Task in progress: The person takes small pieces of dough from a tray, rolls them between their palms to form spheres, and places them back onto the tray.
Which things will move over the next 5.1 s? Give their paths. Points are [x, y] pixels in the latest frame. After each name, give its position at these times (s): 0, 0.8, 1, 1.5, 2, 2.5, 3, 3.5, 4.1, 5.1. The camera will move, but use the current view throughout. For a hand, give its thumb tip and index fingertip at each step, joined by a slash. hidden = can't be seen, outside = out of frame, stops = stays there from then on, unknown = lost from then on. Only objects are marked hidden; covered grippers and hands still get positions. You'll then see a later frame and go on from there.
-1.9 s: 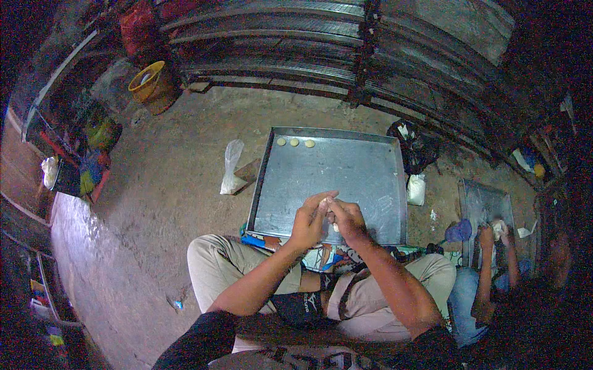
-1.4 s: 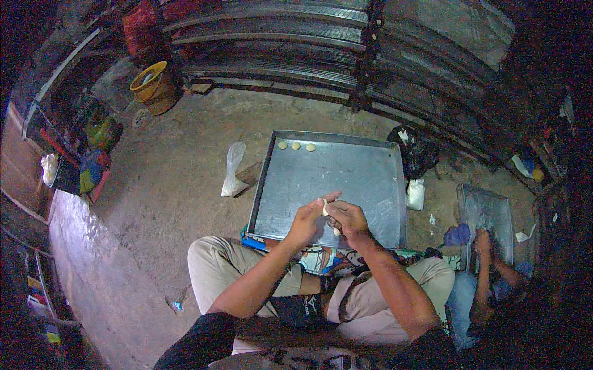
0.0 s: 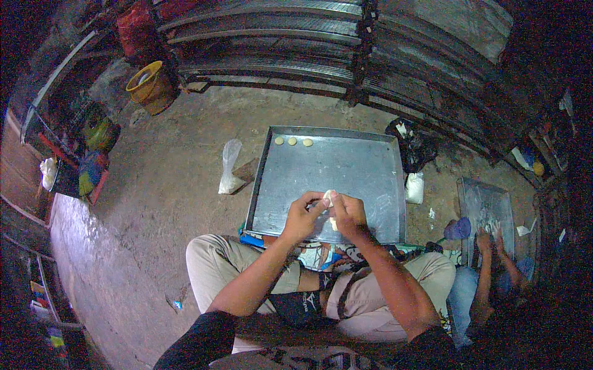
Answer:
right hand: [334, 194]/[331, 206] [333, 194]/[332, 198] [333, 194]/[334, 196] [335, 193]/[336, 188] [332, 199]/[333, 193] [328, 199]/[332, 194] [321, 207]/[327, 200] [329, 199]/[329, 197] [326, 204]/[329, 192] [326, 204]/[328, 201]

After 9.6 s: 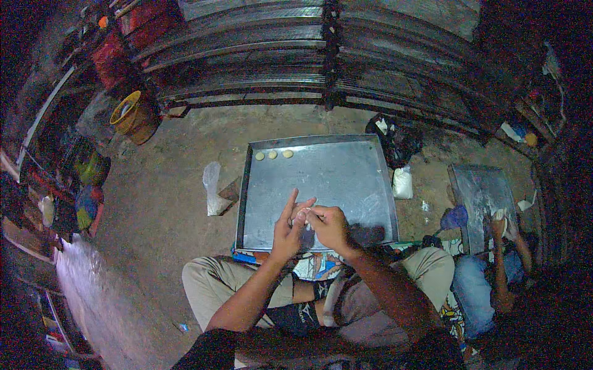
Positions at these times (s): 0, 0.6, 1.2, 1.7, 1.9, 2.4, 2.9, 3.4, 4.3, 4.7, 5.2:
left hand: [303, 212]/[296, 192] [296, 211]/[301, 190] [302, 211]/[297, 192] [308, 214]/[311, 200] [308, 216]/[308, 201] [311, 219]/[310, 201] [313, 217]/[313, 200] [313, 217]/[312, 201] [302, 210]/[309, 202] [302, 211]/[306, 202] [294, 206]/[310, 211]
right hand: [306, 213]/[305, 212] [305, 212]/[300, 211] [309, 208]/[302, 210] [315, 203]/[310, 209] [309, 205]/[305, 214] [310, 208]/[308, 210] [319, 201]/[313, 208] [316, 207]/[313, 205] [311, 208]/[303, 213] [308, 206]/[301, 208] [304, 225]/[310, 209]

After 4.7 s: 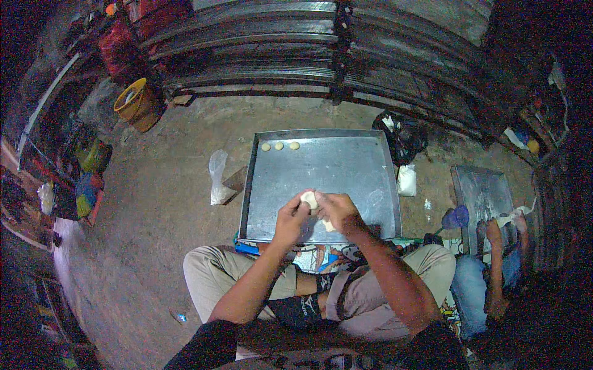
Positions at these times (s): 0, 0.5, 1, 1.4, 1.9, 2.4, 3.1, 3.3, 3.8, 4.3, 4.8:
right hand: [315, 198]/[307, 199] [310, 216]/[317, 201] [316, 215]/[318, 200] [315, 202]/[317, 195] [315, 208]/[319, 201] [318, 201]/[312, 197] [313, 205]/[313, 197] [312, 205]/[314, 199] [314, 205]/[314, 197] [322, 197]/[318, 198] [316, 204]/[308, 203]

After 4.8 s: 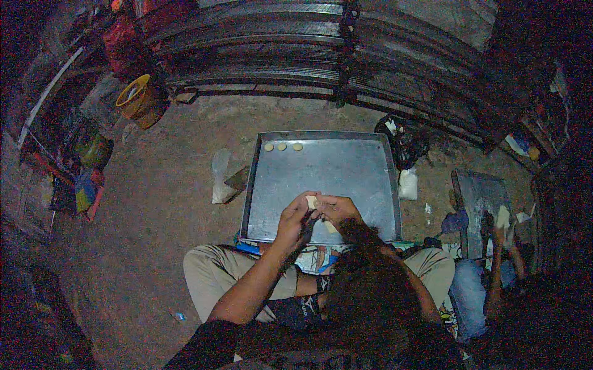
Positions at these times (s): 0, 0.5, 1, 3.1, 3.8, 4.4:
small piece of dough: [311, 202] [314, 199] [312, 205] [315, 203] [313, 201] [322, 242]
left hand: [304, 200]/[317, 195] [319, 206]/[321, 194] [306, 201]/[319, 200] [317, 206]/[320, 199] [306, 204]/[324, 200] [324, 256]/[318, 226]
right hand: [318, 205]/[310, 204] [321, 197]/[317, 200] [315, 205]/[307, 209] [326, 197]/[314, 204] [313, 207]/[313, 215] [323, 240]/[322, 252]

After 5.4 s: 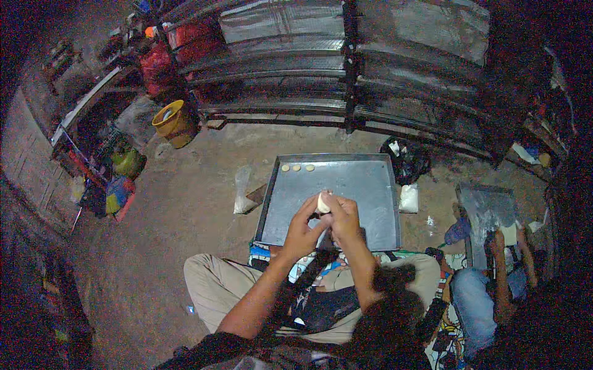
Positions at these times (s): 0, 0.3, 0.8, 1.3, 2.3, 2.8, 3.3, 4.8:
small piece of dough: [323, 203] [304, 212] [308, 218] [322, 222] [309, 222] [318, 218] [305, 224] [317, 222]
left hand: [327, 220]/[321, 196] [303, 206]/[309, 207] [301, 214]/[316, 213] [322, 225]/[325, 212] [304, 216]/[316, 218] [312, 219]/[322, 210] [298, 213]/[311, 220] [316, 222]/[322, 210]
right hand: [322, 196]/[314, 205] [315, 211]/[306, 222] [315, 215]/[307, 221] [320, 221]/[317, 223] [316, 222]/[310, 224] [316, 228]/[314, 229] [313, 218]/[303, 224] [320, 223]/[319, 223]

